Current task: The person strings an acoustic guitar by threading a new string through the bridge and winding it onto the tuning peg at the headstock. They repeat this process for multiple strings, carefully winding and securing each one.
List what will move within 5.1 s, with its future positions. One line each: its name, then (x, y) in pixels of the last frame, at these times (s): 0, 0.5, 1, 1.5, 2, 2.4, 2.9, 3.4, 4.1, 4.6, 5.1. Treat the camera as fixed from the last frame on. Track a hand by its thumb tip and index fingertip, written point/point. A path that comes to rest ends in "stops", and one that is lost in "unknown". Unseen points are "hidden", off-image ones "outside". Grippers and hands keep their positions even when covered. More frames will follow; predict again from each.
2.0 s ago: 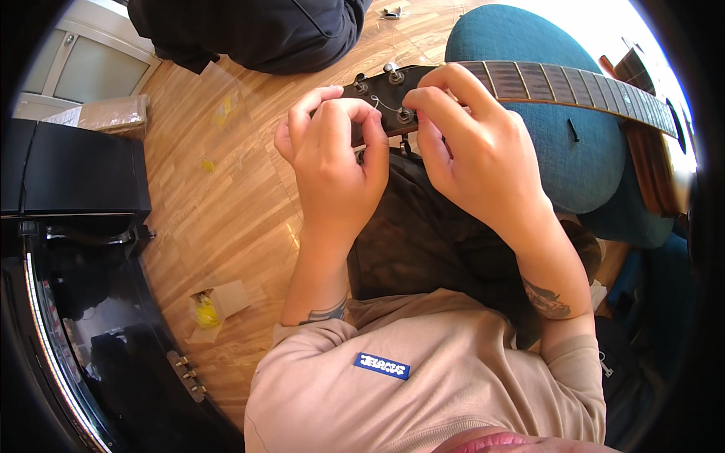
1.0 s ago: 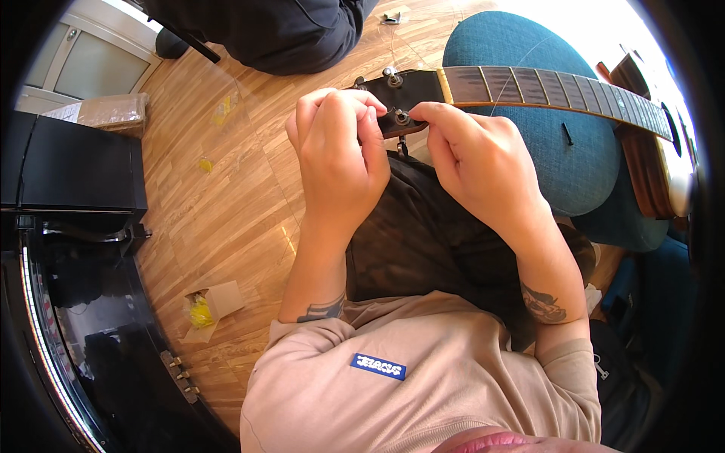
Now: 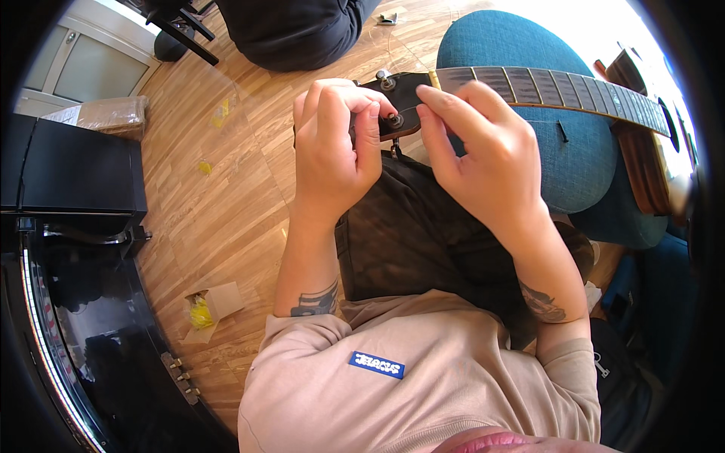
thin metal guitar string: (410, 109) (497, 103) (506, 102) (503, 103) (502, 104) (503, 104) (509, 111) (516, 109) (489, 101) (493, 97) (515, 89)
left hand: (375, 103)/(372, 109) (378, 93)/(372, 102) (387, 88)/(378, 86) (386, 120)/(388, 108) (385, 120)/(388, 108) (379, 107)/(387, 100) (386, 107)/(386, 96) (387, 97)/(388, 92) (391, 92)/(392, 94) (396, 89)/(391, 96) (383, 111)/(382, 106)
right hand: (425, 117)/(431, 112) (402, 125)/(401, 115) (403, 123)/(415, 121) (406, 118)/(415, 114) (407, 120)/(414, 116) (409, 120)/(417, 117) (407, 130)/(410, 120) (415, 132)/(421, 127) (423, 141)/(421, 133) (432, 140)/(432, 134) (452, 129)/(456, 126)

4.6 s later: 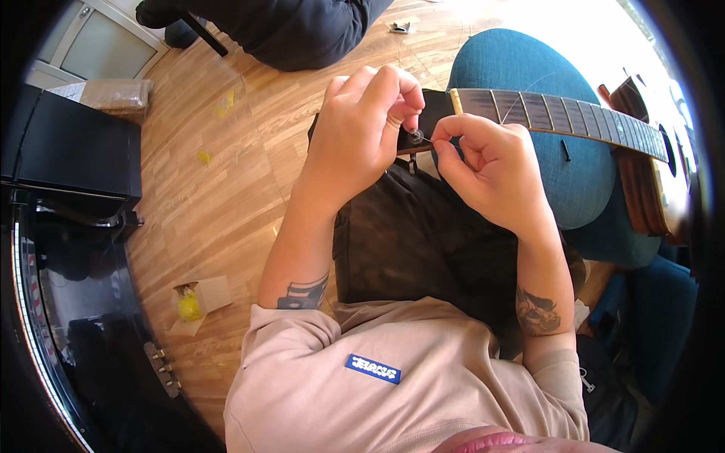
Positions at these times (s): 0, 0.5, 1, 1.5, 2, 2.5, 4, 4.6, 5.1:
thin metal guitar string: (506, 113) (528, 108) (457, 126) (469, 120) (405, 87) (399, 69) (391, 95) (385, 95) (379, 92)
left hand: (414, 96)/(408, 103) (399, 116)/(399, 111) (395, 123)/(401, 117) (422, 129)/(424, 100) (364, 109)/(367, 99) (351, 88)/(356, 87) (360, 106)/(361, 91) (364, 98)/(369, 88) (367, 92)/(370, 85)
right hand: (444, 150)/(444, 143) (463, 141)/(468, 138) (483, 126)/(487, 124) (480, 118)/(484, 117) (419, 85)/(423, 81) (433, 67)/(434, 63) (420, 98)/(414, 91) (392, 99)/(387, 87) (400, 96)/(390, 89)

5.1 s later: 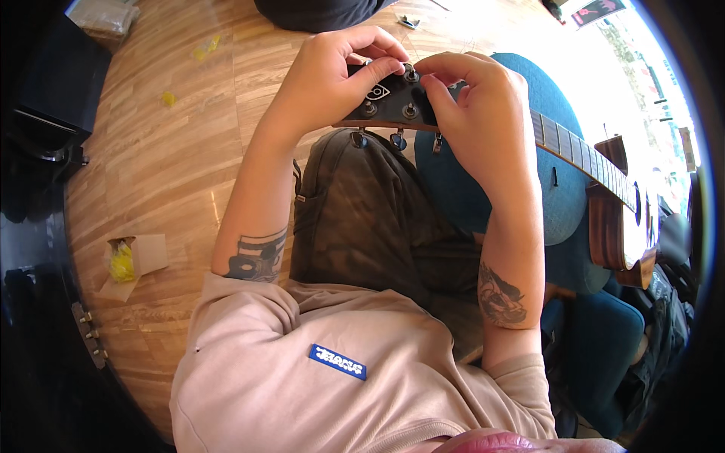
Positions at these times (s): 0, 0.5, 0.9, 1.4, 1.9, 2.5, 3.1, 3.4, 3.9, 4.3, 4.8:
thin metal guitar string: (415, 68) (423, 57) (422, 66) (424, 67) (424, 70) (411, 75) (422, 79) (421, 82) (426, 79) (423, 78) (421, 75)
left hand: (400, 63)/(402, 59) (412, 52)/(405, 46) (413, 62)/(408, 54) (405, 77)/(404, 64) (406, 76)/(403, 60) (399, 78)/(399, 71) (409, 85)/(413, 78) (404, 85)/(416, 79) (409, 98)/(415, 84) (418, 84)/(420, 72) (418, 78)/(411, 68)
right hand: (440, 79)/(429, 69) (451, 69)/(442, 58) (437, 68)/(432, 61) (447, 70)/(436, 57) (451, 85)/(441, 77) (430, 87)/(429, 83) (433, 80)/(438, 86) (434, 89)/(435, 87) (433, 86)/(438, 88) (434, 85)/(433, 83) (432, 82)/(430, 78)

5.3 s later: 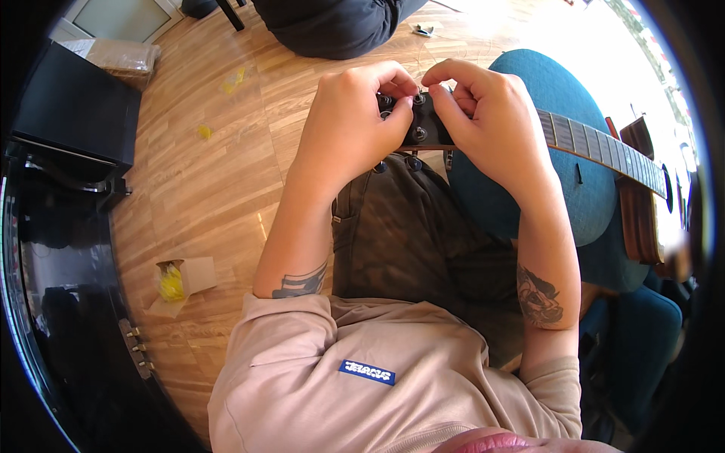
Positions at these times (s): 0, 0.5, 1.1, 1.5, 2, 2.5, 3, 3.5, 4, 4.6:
thin metal guitar string: (425, 86) (431, 99) (436, 98) (437, 102) (434, 105) (434, 103) (432, 106) (432, 103) (432, 103) (430, 110)
left hand: (412, 98)/(411, 89) (417, 105)/(413, 93) (416, 111)/(420, 103) (425, 111)/(428, 107) (425, 116)/(425, 114) (424, 125)/(422, 115) (420, 119)/(415, 111) (413, 111)/(413, 102) (414, 106)/(419, 98) (412, 103)/(420, 98)
right hand: (440, 93)/(435, 87) (448, 106)/(444, 101) (451, 101)/(449, 98) (451, 105)/(448, 102) (449, 109)/(444, 105) (447, 108)/(441, 106) (446, 110)/(441, 106) (448, 107)/(443, 104) (449, 107)/(444, 104) (447, 115)/(442, 111)

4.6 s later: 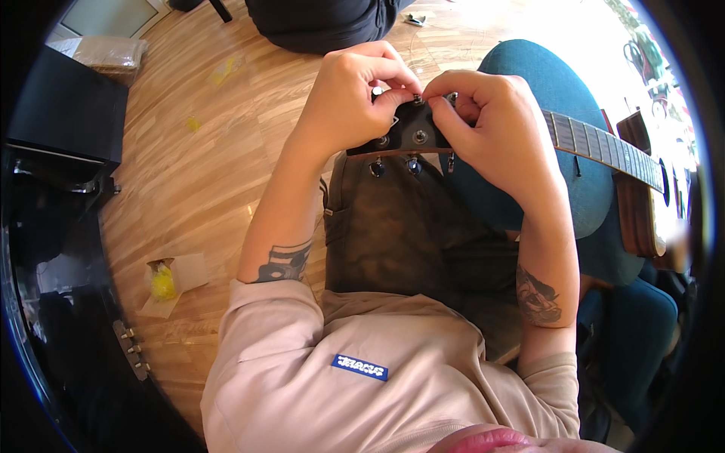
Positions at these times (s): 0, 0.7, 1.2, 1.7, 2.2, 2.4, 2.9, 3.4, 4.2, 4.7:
thin metal guitar string: (426, 99) (436, 97) (432, 103) (431, 104) (434, 103) (433, 103) (433, 103) (449, 125) (513, 135) (513, 131)
left hand: (406, 91)/(415, 87) (411, 95)/(418, 92) (412, 95)/(417, 93) (415, 99)/(418, 96) (414, 104)/(424, 99) (416, 105)/(423, 100) (414, 105)/(422, 99) (411, 133)/(421, 122) (428, 124)/(443, 111) (466, 136)/(481, 125)
right hand: (444, 104)/(438, 100) (452, 96)/(450, 99) (448, 101)/(440, 102) (441, 109)/(441, 105) (448, 101)/(447, 102) (446, 97)/(446, 99) (444, 95)/(448, 100) (462, 137)/(469, 122) (529, 144)/(532, 135) (526, 140)/(529, 131)

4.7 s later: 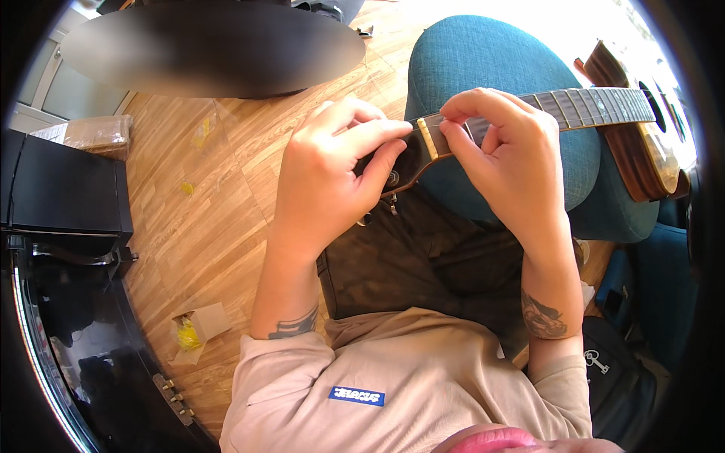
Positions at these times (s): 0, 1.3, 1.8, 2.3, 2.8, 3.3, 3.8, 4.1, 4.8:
thin metal guitar string: (439, 121) (591, 98) (588, 156) (643, 171) (601, 258) (580, 323) (535, 349) (611, 261) (657, 88)
black bridge pin: (538, 134) (538, 134) (538, 134) (538, 134) (572, 174) (601, 216) (614, 258) (629, 302) hidden
left hand: (394, 144)/(403, 127) (310, 131)/(320, 122) (393, 133)/(408, 115) (531, 174)/(539, 144) (530, 152)/(538, 139) (592, 221)/(600, 196) (589, 218)/(584, 226) (623, 200)/(623, 206) (652, 80)/(650, 74)
right hand: (457, 125)/(458, 114) (598, 99)/(597, 95) unknown

